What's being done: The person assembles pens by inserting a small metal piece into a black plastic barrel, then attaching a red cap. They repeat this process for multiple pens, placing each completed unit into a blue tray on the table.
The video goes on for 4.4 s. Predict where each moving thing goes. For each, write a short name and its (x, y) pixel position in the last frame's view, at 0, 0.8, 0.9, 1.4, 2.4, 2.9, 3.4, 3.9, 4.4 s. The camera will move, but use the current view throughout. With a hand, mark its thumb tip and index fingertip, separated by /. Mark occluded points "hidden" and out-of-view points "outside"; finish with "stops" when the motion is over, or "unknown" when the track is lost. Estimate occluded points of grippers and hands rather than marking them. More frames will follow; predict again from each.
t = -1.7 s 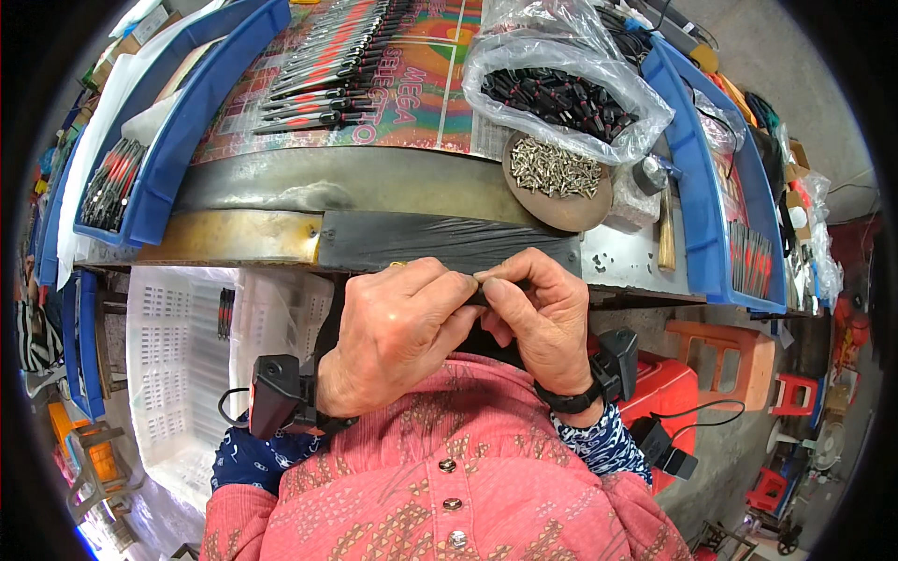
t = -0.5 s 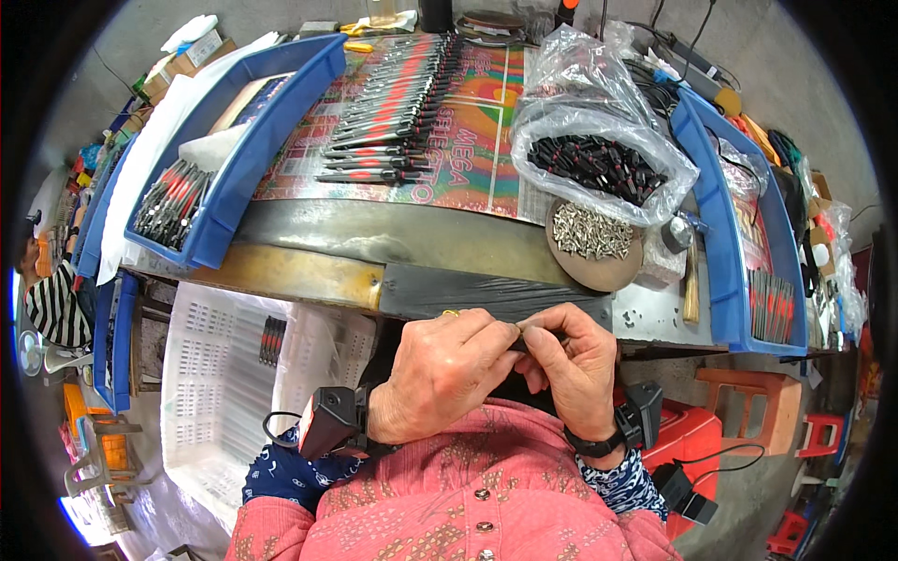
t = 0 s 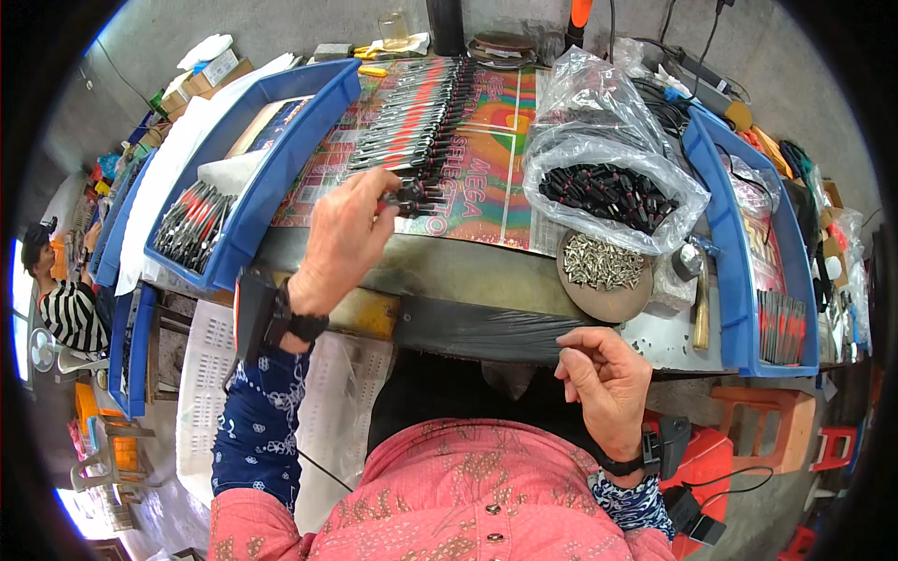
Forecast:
metal compass leg with red grip: hidden hidden hidden hidden hidden hidden (231, 193) (315, 272) (471, 369)
metal compass leg with red grip: hidden hidden hidden hidden hidden hidden hidden (771, 308) (630, 379)
left hand: (393, 208)/(394, 187) (399, 180)/(407, 163) (401, 179)/(410, 163) (300, 189)/(304, 179) (208, 197)/(204, 204) (176, 190)/(182, 188) (233, 199)/(238, 185) (318, 241)/(322, 224) (485, 349)/(484, 336)
right hand: (564, 353)/(561, 339) (557, 361)/(558, 350) (560, 361)/(559, 350) (571, 352)/(569, 345) (646, 342)/(649, 338) (770, 293)/(768, 286) (753, 302)/(758, 287) (766, 298)/(772, 299) (622, 373)/(622, 360)

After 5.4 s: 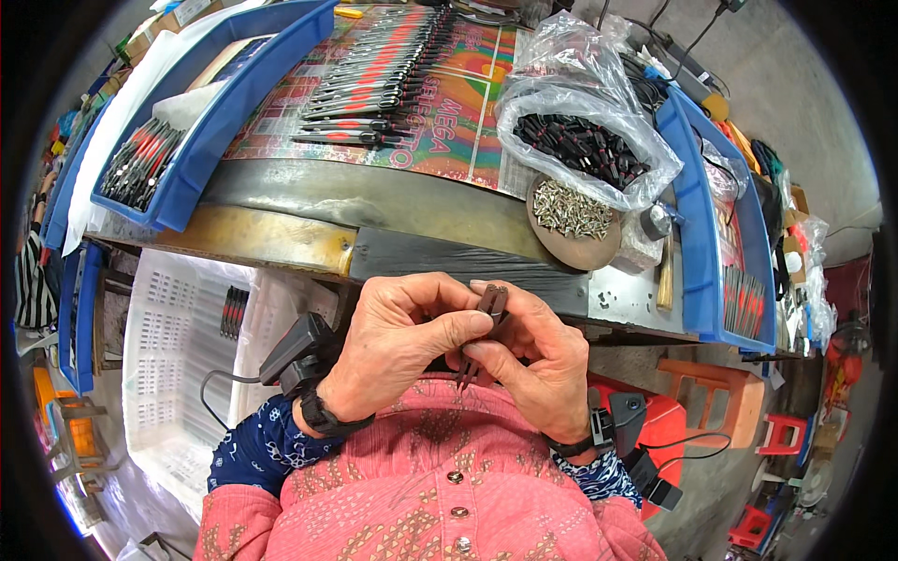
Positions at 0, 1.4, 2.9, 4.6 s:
metal compass leg with red grip: (473, 334) (501, 237) (497, 209) (486, 238)
metal compass leg with red grip: (487, 334) (508, 239) (503, 211) (490, 241)
left hand: (482, 319)/(479, 317) (515, 188)/(515, 194) (516, 166)/(510, 171) (500, 254)/(493, 233)
right hand: (472, 346)/(479, 280) (493, 223)/(492, 175) (495, 190)/(487, 158) (512, 223)/(510, 213)

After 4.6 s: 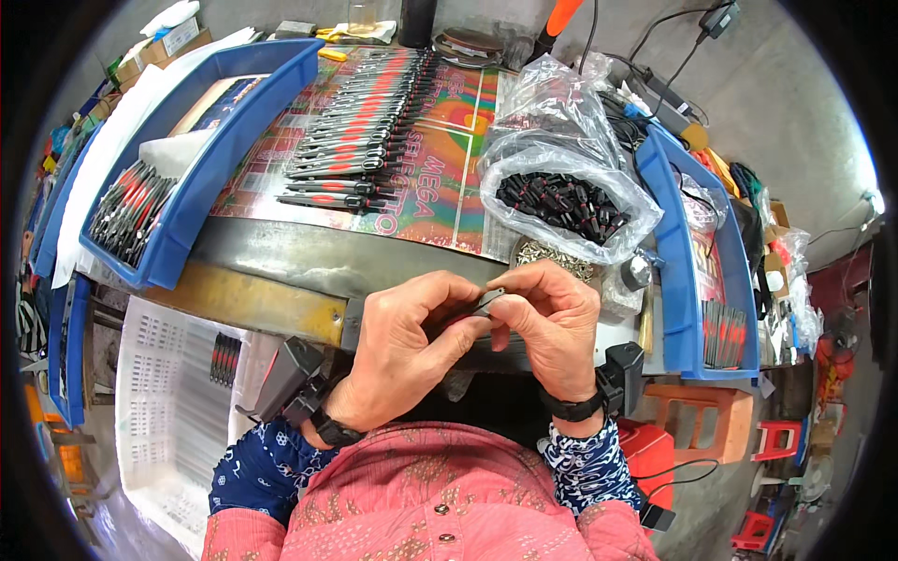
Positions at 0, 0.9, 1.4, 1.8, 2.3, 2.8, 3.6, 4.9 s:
metal compass leg with red grip: (470, 310) (415, 309) (432, 334) (459, 377) (462, 388) (449, 391) (440, 402) (453, 395)
metal compass leg with red grip: (474, 313) (417, 313) (433, 337) (460, 381) (463, 390) (451, 393) (442, 404) (454, 397)
black plastic cap with red ring: hidden hidden (575, 255) (540, 352) (516, 370) (485, 386) (478, 393) (494, 388)
left hand: (484, 324)/(477, 303) (431, 317)/(428, 294) (444, 344)/(444, 321) (465, 384)/(472, 362) (465, 394)/(474, 374) (456, 396)/(465, 377) (456, 408)/(461, 387) (467, 395)/(472, 378)
right hand: (495, 297)/(493, 285) (569, 207)/(561, 191) (561, 271)/(569, 246) (522, 365)/(528, 332) (519, 368)/(508, 350) (492, 376)/(480, 368) (479, 399)/(477, 379) (500, 395)/(503, 368)

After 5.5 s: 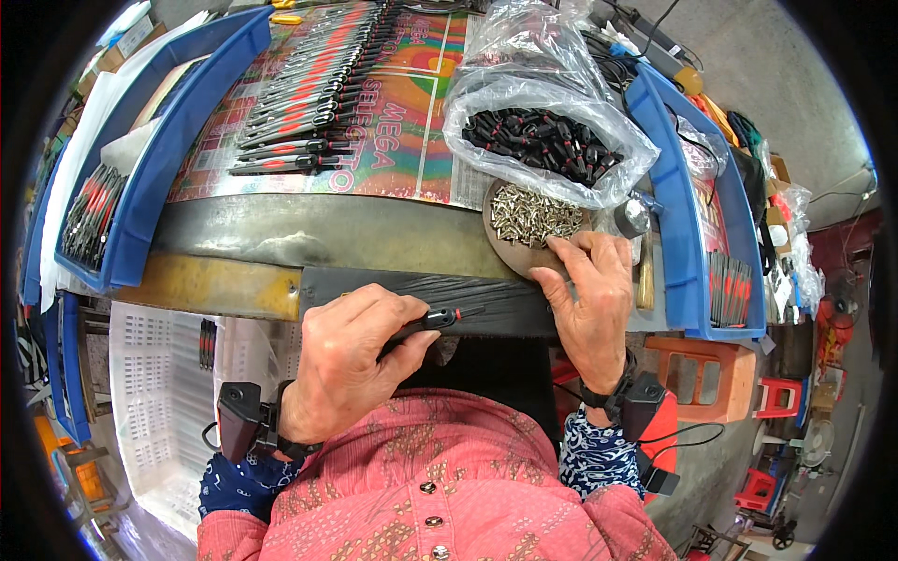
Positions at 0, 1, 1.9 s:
metal compass leg with red grip: (400, 330) (406, 347) (417, 369)
metal compass leg with red grip: (401, 332) (407, 350) (419, 372)
black plastic cap with red ring: (445, 318) (449, 334) (455, 362)
small silver screw: hidden (530, 276) (465, 353)
left hand: (420, 330)/(419, 310) (428, 353)/(421, 333) (436, 381)/(433, 359)
right hand: (536, 273)/(558, 239) (536, 279)/(542, 275) (471, 353)/(477, 342)

